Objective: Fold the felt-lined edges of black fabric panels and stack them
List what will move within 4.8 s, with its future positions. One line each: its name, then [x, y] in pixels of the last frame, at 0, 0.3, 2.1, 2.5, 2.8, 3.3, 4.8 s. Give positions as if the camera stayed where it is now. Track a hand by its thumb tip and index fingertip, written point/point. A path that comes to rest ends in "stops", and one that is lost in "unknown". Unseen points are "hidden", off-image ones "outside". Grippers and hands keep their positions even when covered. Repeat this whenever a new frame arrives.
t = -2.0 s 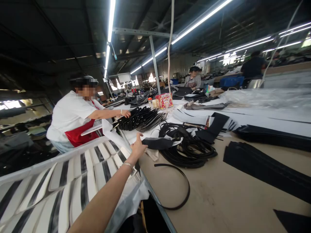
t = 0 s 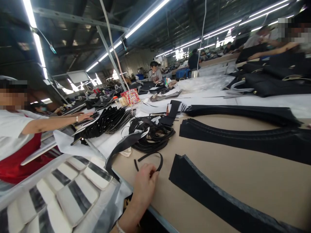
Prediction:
thin black reinforcing strip: [159, 168] [184, 187] hidden outside stops
curved black felt-edged panel: [224, 210] [224, 210] [224, 210] [272, 232] [267, 229] [268, 231] outside
left hand: [155, 173]/[156, 177] [181, 195]/[174, 200] outside outside outside outside outside

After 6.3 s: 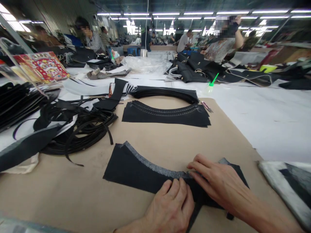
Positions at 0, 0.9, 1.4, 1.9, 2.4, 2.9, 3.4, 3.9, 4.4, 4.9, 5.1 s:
thin black reinforcing strip: [194, 217] [194, 217] [194, 217] [194, 217] [191, 221] [189, 225] [181, 214] [174, 214] [175, 217] [187, 204] [185, 184]
curved black felt-edged panel: [178, 184] [178, 184] [185, 187] stops
left hand: [191, 205]/[190, 188] [187, 203]/[190, 187] [179, 199]/[187, 187] [166, 190]/[173, 180] unknown
right hand: [195, 171]/[190, 172] [201, 168]/[194, 169] [215, 197]/[195, 182] [214, 198]/[200, 185] unknown

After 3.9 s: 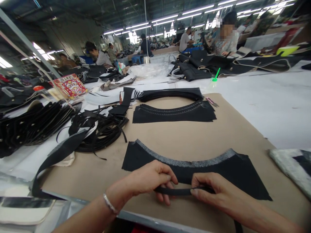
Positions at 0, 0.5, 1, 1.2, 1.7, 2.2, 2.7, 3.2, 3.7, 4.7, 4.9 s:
thin black reinforcing strip: [180, 192] [180, 194] [193, 185] [192, 170] [190, 164] [189, 163] [189, 163] [190, 163] [190, 163] [194, 164] [196, 164]
left hand: [174, 180]/[178, 186] [184, 187]/[181, 189] [177, 184]/[178, 184] [176, 173]/[177, 174] [175, 164]/[178, 165] [175, 163]/[177, 164] [174, 162]/[176, 162] [173, 162]/[175, 158] [174, 162]/[176, 159] [179, 176]/[191, 168] [182, 179]/[197, 168]
right hand: [192, 191]/[201, 198] [189, 192]/[197, 199] [203, 184]/[212, 194] [206, 177]/[208, 183] [203, 167]/[207, 176] [202, 165]/[205, 173] [202, 165]/[204, 173] [202, 164]/[204, 172] [202, 164]/[204, 171] [201, 164]/[203, 170] [205, 164]/[207, 170]

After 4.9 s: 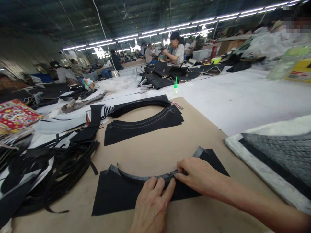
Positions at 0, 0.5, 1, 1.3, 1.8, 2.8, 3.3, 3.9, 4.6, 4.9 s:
left hand: [163, 197]/[174, 178] [168, 199]/[177, 180] [167, 198]/[174, 179] [169, 190]/[176, 180] [172, 187]/[181, 175] unknown
right hand: [180, 172]/[183, 178] [183, 171]/[184, 176] [183, 171]/[187, 172] [195, 165]/[201, 166] [199, 163]/[198, 163] [203, 155]/[203, 155] [201, 154]/[202, 156] [177, 184]/[164, 183] [162, 191]/[145, 184] [164, 192]/[145, 186]

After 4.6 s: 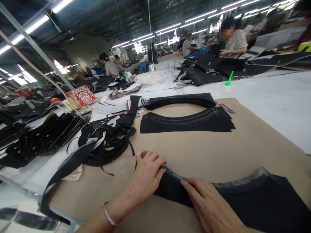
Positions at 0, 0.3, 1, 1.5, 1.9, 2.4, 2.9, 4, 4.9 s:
thin black reinforcing strip: [208, 186] [207, 186] [210, 186] [208, 184] [206, 185] [197, 184] [197, 183] [197, 184] [191, 182]
curved black felt-edged panel: [207, 200] [207, 200] [207, 200] [207, 200] [207, 200] [207, 200] [207, 200] [207, 200] [195, 191]
left hand: [160, 166]/[164, 166] [148, 164]/[157, 161] [157, 169]/[159, 171] [158, 167]/[158, 167] [159, 167]/[157, 166] [146, 161]/[148, 159] [146, 161]/[147, 157] [140, 162]/[148, 158] [147, 154]/[150, 156]
right hand: [202, 200]/[180, 183] [203, 202]/[181, 185] [199, 201]/[181, 185] [202, 202]/[182, 186] [200, 200]/[181, 185] [179, 192]/[166, 175] [179, 190]/[166, 174] [177, 186]/[164, 173] [159, 164]/[156, 162]

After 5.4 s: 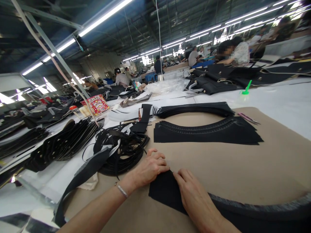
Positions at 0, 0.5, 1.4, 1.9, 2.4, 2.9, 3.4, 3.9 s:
curved black felt-edged panel: [221, 216] [221, 217] [223, 221] [224, 219] [183, 203] [183, 205] [193, 207] [235, 220]
left hand: [163, 168]/[170, 171] [166, 169]/[173, 171] [167, 178]/[176, 176] [165, 186]/[174, 175] [164, 188]/[173, 173] [166, 189]/[172, 175] [162, 187]/[172, 174] [173, 182]/[182, 178]
right hand: [185, 184]/[172, 179] [182, 181]/[171, 176] [184, 183]/[176, 185] [187, 187]/[177, 187] [176, 175]/[163, 173] [175, 175]/[161, 168] [179, 170]/[167, 160] [188, 188]/[184, 183]

